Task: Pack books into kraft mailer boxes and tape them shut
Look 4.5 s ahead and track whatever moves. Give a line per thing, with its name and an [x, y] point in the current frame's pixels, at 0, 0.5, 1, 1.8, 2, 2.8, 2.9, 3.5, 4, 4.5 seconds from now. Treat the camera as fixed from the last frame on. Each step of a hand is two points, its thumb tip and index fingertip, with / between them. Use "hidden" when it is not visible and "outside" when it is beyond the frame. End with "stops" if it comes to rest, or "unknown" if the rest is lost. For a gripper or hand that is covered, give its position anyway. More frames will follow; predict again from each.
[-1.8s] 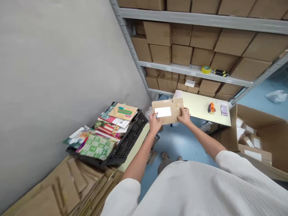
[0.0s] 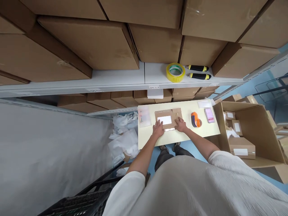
small kraft box with white label: [168, 119] [168, 120] [170, 120] [176, 121] [176, 122] [176, 123] [176, 124] [177, 126] [176, 128] [175, 128]
left hand: [112, 131]/[112, 124] [108, 122]/[105, 116] [107, 119]/[104, 112] [108, 116]/[106, 117] [109, 118]/[106, 116] [109, 119]/[111, 119] [109, 119]/[111, 119] [109, 119]/[110, 121] [109, 118]/[106, 116] [109, 119]/[107, 116]
right hand: [123, 128]/[122, 122] [125, 119]/[126, 115] [129, 111]/[128, 110] [126, 114]/[126, 111] [126, 117]/[128, 111] [126, 115]/[127, 108] [125, 115]/[127, 108] [127, 115]/[126, 113] [125, 117]/[125, 118] [126, 118]/[125, 117]

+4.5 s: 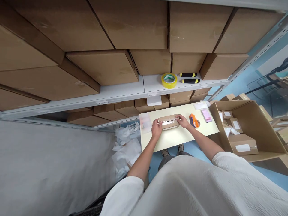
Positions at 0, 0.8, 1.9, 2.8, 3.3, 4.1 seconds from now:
orange and blue tape dispenser: [194, 121] [194, 125] [178, 110] [174, 112] stops
left hand: [109, 122]/[107, 120] [115, 127]/[115, 124] [113, 127]/[115, 124] [111, 120]/[109, 117] [108, 122]/[103, 120] [103, 125]/[98, 124]
right hand: [124, 120]/[123, 119] [139, 124]/[139, 123] [128, 119]/[128, 113] [126, 123]/[125, 117] [125, 124]/[123, 119] [126, 122]/[123, 117]

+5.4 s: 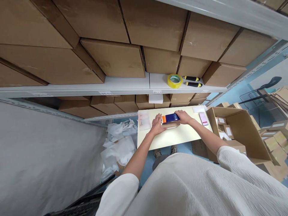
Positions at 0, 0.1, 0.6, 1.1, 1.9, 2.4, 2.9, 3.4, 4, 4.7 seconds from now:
small kraft box with white label: [170, 124] [170, 125] [171, 127] [169, 126] [169, 125] [170, 127] [170, 128] stops
orange and blue tape dispenser: [170, 118] [170, 119] [175, 122] [183, 120] [188, 120] [191, 121] [191, 122] [187, 122] stops
right hand: [124, 121]/[122, 117] [125, 121]/[123, 117] [127, 124]/[124, 119] [138, 123]/[135, 118] [145, 122]/[141, 118] [147, 123]/[143, 119] [148, 121]/[143, 118] [137, 122]/[134, 116] [135, 122]/[132, 119] [140, 124]/[138, 121]

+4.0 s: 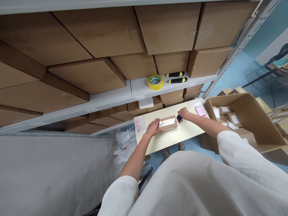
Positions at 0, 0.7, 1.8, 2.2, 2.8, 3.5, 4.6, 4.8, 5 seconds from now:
small kraft box with white label: [167, 124] [166, 123] [166, 120] [164, 117] [166, 119] [164, 117] [164, 115] [162, 114] [166, 113]
orange and blue tape dispenser: [180, 118] [184, 114] [181, 112] stops
small book in translucent white wrap: [140, 125] [140, 125] [140, 125] [140, 125] [140, 125] [140, 125] [140, 125] [140, 125] [133, 117]
left hand: [110, 131]/[108, 120] [111, 131]/[108, 119] [103, 123]/[104, 120] [105, 127]/[103, 123] [107, 123]/[102, 120] [102, 125]/[101, 121] [105, 130]/[104, 123] [99, 129]/[99, 124] [90, 129]/[89, 127]
right hand: [131, 120]/[128, 117] [137, 120]/[136, 117] [121, 118]/[122, 115] [121, 122]/[122, 119] [121, 118]/[122, 116] [120, 119]/[118, 118] [121, 128]/[115, 115] stops

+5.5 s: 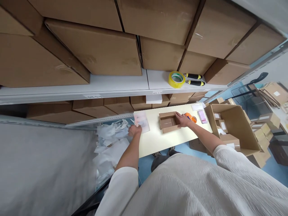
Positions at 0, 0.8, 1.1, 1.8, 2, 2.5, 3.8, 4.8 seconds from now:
small kraft box with white label: [169, 122] [167, 121] [165, 123] [164, 126] stops
small book in translucent white wrap: [142, 121] [145, 114] [160, 108] [165, 123] [166, 126] [166, 126] hidden hidden
left hand: [89, 126]/[85, 125] [88, 120]/[83, 119] [101, 113]/[97, 111] unknown
right hand: [125, 128]/[121, 114] [124, 129]/[120, 115] [124, 129]/[120, 115] [123, 128]/[123, 112] [123, 128]/[122, 112] [131, 118]/[128, 116] [124, 121]/[122, 119] [137, 124]/[136, 122]

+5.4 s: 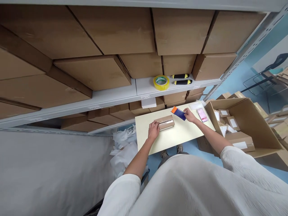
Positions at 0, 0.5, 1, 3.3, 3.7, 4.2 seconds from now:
small kraft box with white label: [165, 123] [164, 121] [166, 120] [164, 117] stops
orange and blue tape dispenser: [179, 113] [163, 114] [164, 114] [167, 111] stops
left hand: [106, 128]/[108, 124] [107, 128]/[109, 124] [106, 128]/[108, 125] [99, 127]/[95, 126] [103, 127]/[99, 125] [104, 127]/[103, 124]
right hand: [132, 116]/[131, 113] [119, 125]/[117, 118] [121, 123]/[118, 117] [127, 119]/[122, 115] stops

